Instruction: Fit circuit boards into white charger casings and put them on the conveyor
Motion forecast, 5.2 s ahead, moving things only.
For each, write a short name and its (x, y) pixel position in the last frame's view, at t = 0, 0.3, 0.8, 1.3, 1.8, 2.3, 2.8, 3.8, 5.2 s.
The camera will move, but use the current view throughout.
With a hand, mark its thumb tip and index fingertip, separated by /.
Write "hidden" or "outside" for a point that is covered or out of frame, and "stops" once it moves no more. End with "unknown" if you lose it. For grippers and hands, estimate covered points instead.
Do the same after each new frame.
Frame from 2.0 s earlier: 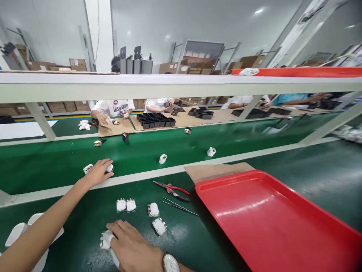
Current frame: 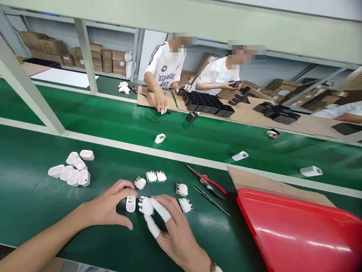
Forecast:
white charger casing: (131, 203) (125, 203) (119, 200) (119, 198) (124, 198) (151, 205) (127, 133) (180, 146) (180, 146)
white charger casing: (84, 178) (84, 178) (84, 178) (84, 178) (84, 178) (84, 178) (84, 178) (132, 193) (132, 201)
white-topped circuit board: (145, 205) (139, 208) (133, 204) (133, 202) hidden hidden hidden hidden hidden
white-topped circuit board: (140, 183) (140, 183) (140, 183) (140, 183) (140, 183) (139, 183) (137, 193) (146, 201) (137, 202)
left hand: (132, 221)/(139, 197) (135, 212)/(138, 191) (133, 208)/(136, 189) (132, 212)/(137, 187) (128, 206)/(131, 201) (131, 198)/(129, 205) (121, 138)/(117, 136) (136, 205)/(138, 183) (137, 200)/(136, 190)
right hand: (153, 214)/(149, 200) (149, 216)/(141, 205) (147, 215)/(134, 207) (139, 214)/(132, 199) (138, 207)/(128, 199) (149, 195)/(142, 186) (147, 207)/(145, 207) (153, 208)/(150, 194) (145, 209)/(138, 201)

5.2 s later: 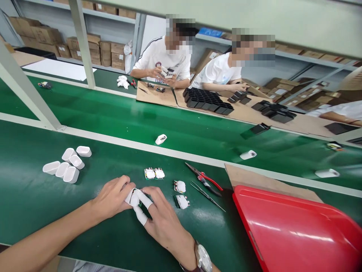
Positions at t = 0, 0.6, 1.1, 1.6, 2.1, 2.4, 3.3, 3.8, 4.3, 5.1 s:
white charger casing: (130, 197) (130, 200) (129, 198) (128, 198) (129, 195) (129, 195) (130, 195) (129, 201) (123, 189) (121, 192)
white-topped circuit board: (135, 199) (132, 199) hidden hidden hidden hidden hidden hidden (130, 188) (127, 190)
metal tweezers: (208, 196) (208, 196) (208, 196) (208, 196) (208, 196) (208, 196) (208, 196) (204, 191) (141, 200) (135, 198)
left hand: (135, 197)/(134, 187) (131, 197)/(134, 193) (129, 197)/(136, 193) (130, 201)/(135, 197) (133, 200)/(132, 197) (132, 198)/(129, 197) (129, 209)/(132, 194) (128, 213)/(140, 198) (133, 196)/(133, 177) (133, 195)/(129, 182)
right hand: (143, 206)/(136, 199) (134, 208)/(132, 204) (139, 212)/(135, 214) (137, 203)/(130, 194) (136, 202)/(127, 192) (134, 201)/(124, 196) (145, 204)/(144, 187) (216, 202)/(207, 194) (156, 212)/(144, 201) (150, 213)/(138, 200)

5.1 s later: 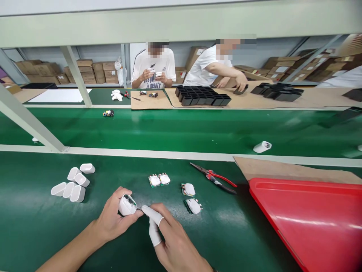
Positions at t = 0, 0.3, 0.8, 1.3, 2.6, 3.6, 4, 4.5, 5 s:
white charger casing: (126, 206) (123, 206) (139, 206) (131, 197) (126, 196) (131, 201) (143, 204) (156, 136) (164, 142)
white-topped circuit board: (131, 202) (128, 203) (142, 205) (137, 199) (138, 200) hidden hidden hidden hidden
white-topped circuit board: (35, 140) (35, 140) (35, 140) (35, 140) (35, 140) (35, 140) (35, 140) (35, 140) (94, 170)
metal tweezers: (141, 210) (144, 211) (224, 197) stops
left hand: (137, 208)/(131, 194) (132, 203)/(128, 188) (141, 215)/(143, 188) (135, 206)/(137, 187) (134, 204)/(136, 185) (132, 208)/(138, 210) (135, 207)/(136, 215) (130, 143)/(128, 137) unknown
right hand: (157, 225)/(142, 212) (163, 223)/(150, 205) (188, 208)/(185, 190) (146, 212)/(141, 196) (150, 209)/(140, 197) (142, 210)/(134, 200) (157, 197)/(152, 184) (171, 188)/(166, 180) (171, 185)/(170, 183)

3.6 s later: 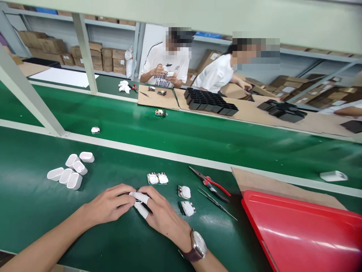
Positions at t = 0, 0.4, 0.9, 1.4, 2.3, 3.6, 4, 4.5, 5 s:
white charger casing: (134, 196) (147, 202) (172, 134) (180, 142) stops
white charger casing: (87, 157) (87, 157) (87, 157) (87, 157) (87, 157) (124, 207) stops
white-topped circuit board: (162, 178) (162, 178) (167, 178) (168, 179) (157, 204) (134, 215) (129, 209) (128, 206) hidden
white-topped circuit board: (96, 130) (96, 130) (96, 130) (105, 143) (139, 189) stops
left hand: (130, 202)/(136, 205) (133, 201)/(133, 209) (134, 137)/(132, 131) unknown
right hand: (139, 205)/(133, 195) (157, 195)/(154, 182) (169, 188)/(166, 179) (170, 185)/(169, 183) (171, 215)/(159, 206) (144, 218)/(138, 205) (140, 218)/(130, 208) (138, 217)/(129, 206) (132, 216)/(128, 202)

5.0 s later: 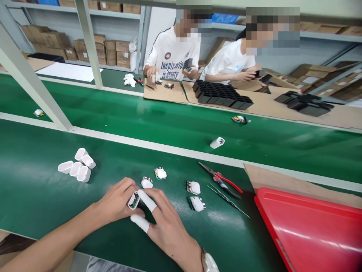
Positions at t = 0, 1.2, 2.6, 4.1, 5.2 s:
white charger casing: (134, 200) (139, 128) (290, 157) stops
white charger casing: (88, 161) hidden (133, 188) (134, 187) (214, 134)
white-topped circuit board: (147, 183) (153, 196) (144, 193) hidden hidden
white-topped circuit board: (39, 113) (39, 113) (39, 113) (39, 113) (124, 128)
left hand: (141, 205)/(139, 194) (136, 127)/(130, 130) (138, 198)/(141, 179) (135, 191)/(138, 181) (139, 128)/(137, 120)
right hand: (142, 209)/(137, 196) (160, 193)/(161, 183) (152, 198)/(147, 188) (146, 193)/(137, 187) (158, 202)/(158, 193)

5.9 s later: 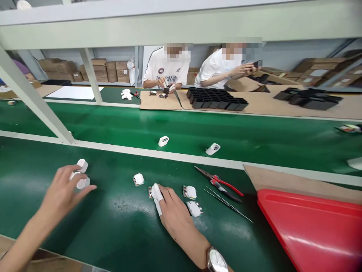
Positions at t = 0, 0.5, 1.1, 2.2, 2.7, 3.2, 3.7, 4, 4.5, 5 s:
white charger casing: (83, 183) (86, 182) (135, 196) (132, 202) (132, 203) (132, 201) (134, 200) (135, 200) (136, 202) (126, 135)
white-topped circuit board: (154, 192) (154, 191) (153, 200) (134, 202) (133, 201) hidden hidden hidden hidden hidden
white-topped circuit board: (139, 179) (139, 179) (139, 179) (139, 179) (139, 179) (139, 179) (139, 179) (139, 179) (139, 179) (151, 185)
left hand: (95, 184)/(91, 178) (93, 184)/(89, 179) (136, 205)/(138, 189) (136, 207)/(138, 193) (136, 210)/(141, 198) (136, 209)/(141, 198) (132, 205)/(126, 197) (132, 205)/(126, 197) (134, 205)/(132, 212) (126, 137)/(126, 138)
right hand: (164, 202)/(153, 190) (164, 201)/(153, 188) (159, 206)/(155, 192) (144, 211)/(137, 204) (138, 212)/(133, 202) (137, 210)/(130, 200) (143, 207)/(135, 205) (143, 207)/(136, 202) (152, 192)/(147, 180) (159, 194)/(153, 189)

